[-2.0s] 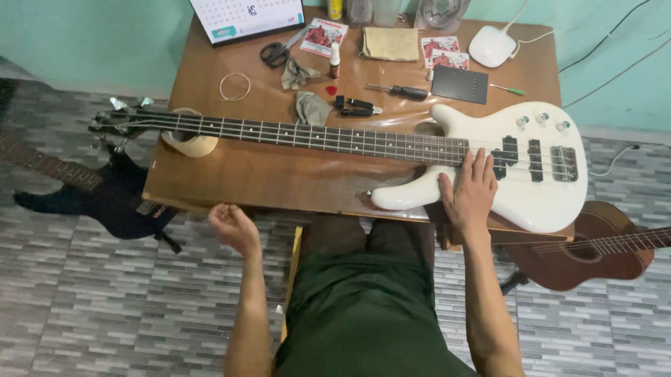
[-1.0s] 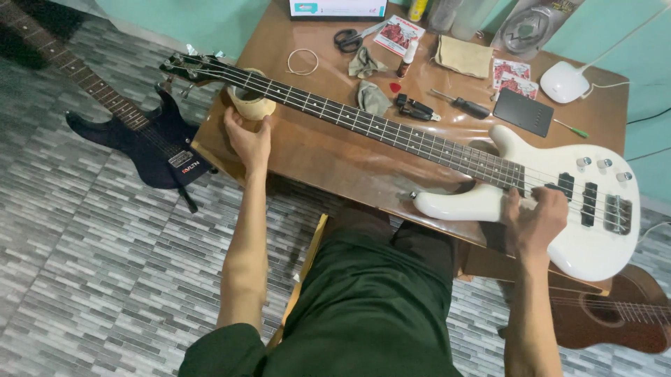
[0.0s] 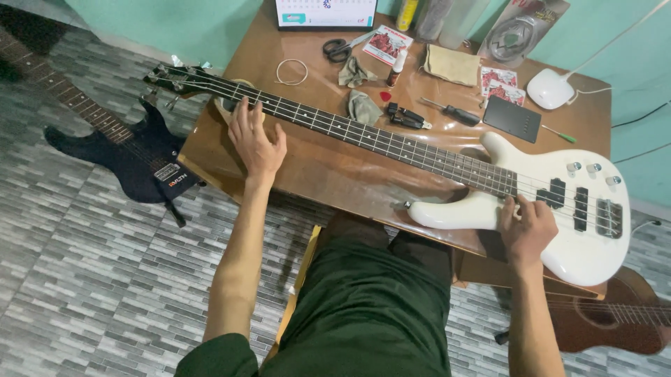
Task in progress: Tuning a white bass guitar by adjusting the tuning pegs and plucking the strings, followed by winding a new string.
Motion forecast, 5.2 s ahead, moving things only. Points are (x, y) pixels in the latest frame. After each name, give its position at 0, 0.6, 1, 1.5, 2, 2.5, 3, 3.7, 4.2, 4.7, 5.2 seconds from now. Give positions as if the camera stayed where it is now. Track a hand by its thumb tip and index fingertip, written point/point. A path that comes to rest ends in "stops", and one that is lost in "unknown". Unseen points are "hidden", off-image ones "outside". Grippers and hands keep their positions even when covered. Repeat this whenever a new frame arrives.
left hand: (275, 124)/(259, 102) (278, 127)/(264, 104) (222, 123)/(197, 116) (165, 102)/(176, 110) (167, 99)/(173, 106) (179, 103)/(178, 108) (161, 97)/(169, 111) (165, 109)/(169, 114) (178, 108)/(178, 118) (163, 99)/(171, 102) (159, 94)/(173, 103)
right hand: (514, 196)/(517, 199) (512, 197)/(529, 188) (497, 190)/(518, 169) (498, 197)/(512, 172) (508, 188)/(524, 176) (514, 196)/(532, 184) (509, 192)/(528, 178) (505, 187)/(522, 175) stops

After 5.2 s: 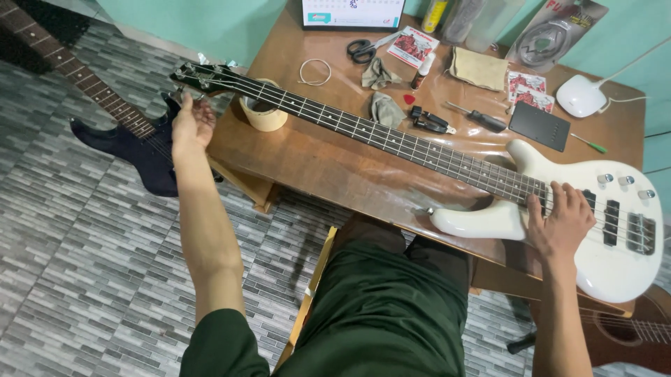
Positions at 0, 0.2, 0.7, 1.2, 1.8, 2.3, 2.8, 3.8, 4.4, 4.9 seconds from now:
left hand: (185, 91)/(199, 100) (200, 107)/(190, 89) (203, 104)/(199, 95) (186, 103)/(198, 106) (170, 95)/(201, 113) (174, 94)/(200, 109) (176, 93)/(211, 110) (200, 111)/(202, 101) (194, 114)/(196, 102) (195, 113)/(191, 103)

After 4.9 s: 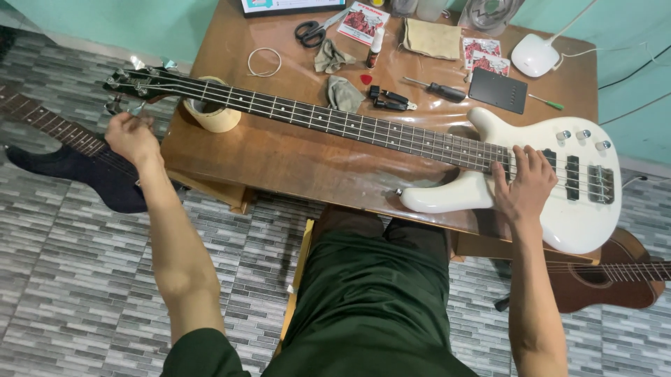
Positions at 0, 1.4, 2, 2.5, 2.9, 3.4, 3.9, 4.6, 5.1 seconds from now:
left hand: (139, 123)/(133, 112) (128, 104)/(128, 109) (137, 108)/(135, 109) (131, 104)/(136, 109) (142, 115)/(134, 109) (145, 117)/(131, 114) (150, 112)/(138, 107) (135, 100)/(139, 107) (142, 113)/(132, 106)

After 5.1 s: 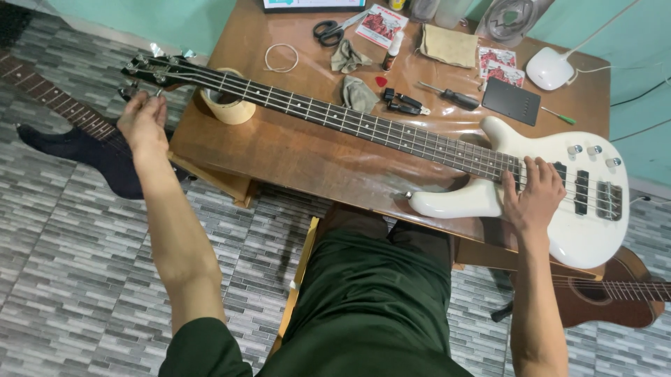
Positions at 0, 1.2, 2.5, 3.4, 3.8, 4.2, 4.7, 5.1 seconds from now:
left hand: (157, 100)/(147, 91) (159, 100)/(128, 91) (160, 98)/(150, 97) (158, 100)/(149, 94) (160, 99)/(151, 95) (160, 102)/(149, 95) (156, 100)/(146, 92) (111, 91)/(133, 97)
right hand: (507, 172)/(525, 159) (508, 172)/(526, 158) (500, 179)/(522, 182) (514, 174)/(521, 176) (515, 175)/(521, 175) (512, 174)/(526, 177) (514, 174)/(524, 175) (515, 178)/(525, 184)

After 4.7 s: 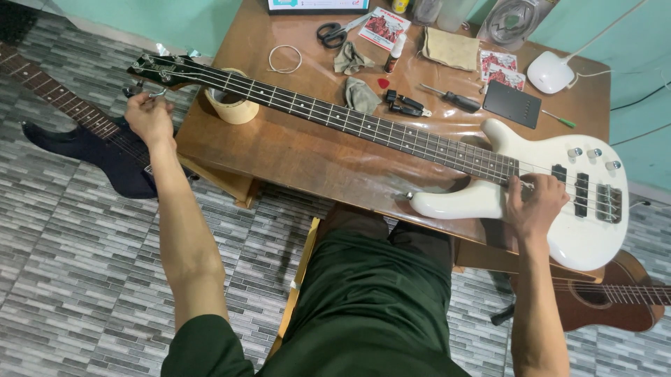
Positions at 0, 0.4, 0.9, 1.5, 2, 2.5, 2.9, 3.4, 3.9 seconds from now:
left hand: (160, 100)/(151, 92) (116, 91)/(138, 97) (234, 46)/(253, 55) (129, 102)/(134, 111) (133, 95)/(140, 101) (142, 100)/(135, 98) (140, 99)/(145, 104) (148, 94)/(138, 94) (138, 90)/(127, 86)
right hand: (514, 177)/(524, 178) (515, 181)/(524, 187) (499, 181)/(508, 190) (515, 188)/(522, 196) stops

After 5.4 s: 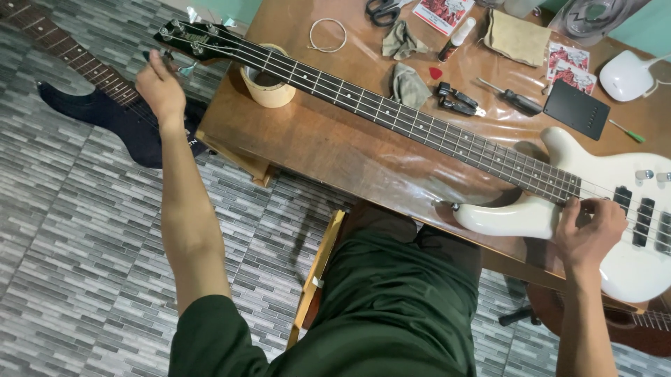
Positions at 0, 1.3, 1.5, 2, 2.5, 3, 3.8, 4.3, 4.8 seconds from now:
white electric bass guitar: (563, 186) (563, 186) (563, 186) (573, 204) (583, 209) stops
left hand: (150, 51)/(178, 67) (151, 57)/(151, 58) (232, 71)/(217, 74) (298, 76)/(247, 56) (306, 97)/(257, 69) (181, 139)/(162, 129) (157, 75)/(184, 88) (163, 75)/(149, 68) (176, 83)/(172, 82)
right hand: (576, 199)/(584, 208) (574, 198)/(589, 204) (535, 196)/(564, 166) (487, 177)/(502, 152) (472, 190)/(506, 164) (573, 216)/(612, 196) (575, 225)/(610, 207) (576, 224)/(615, 204) (577, 226)/(617, 207)

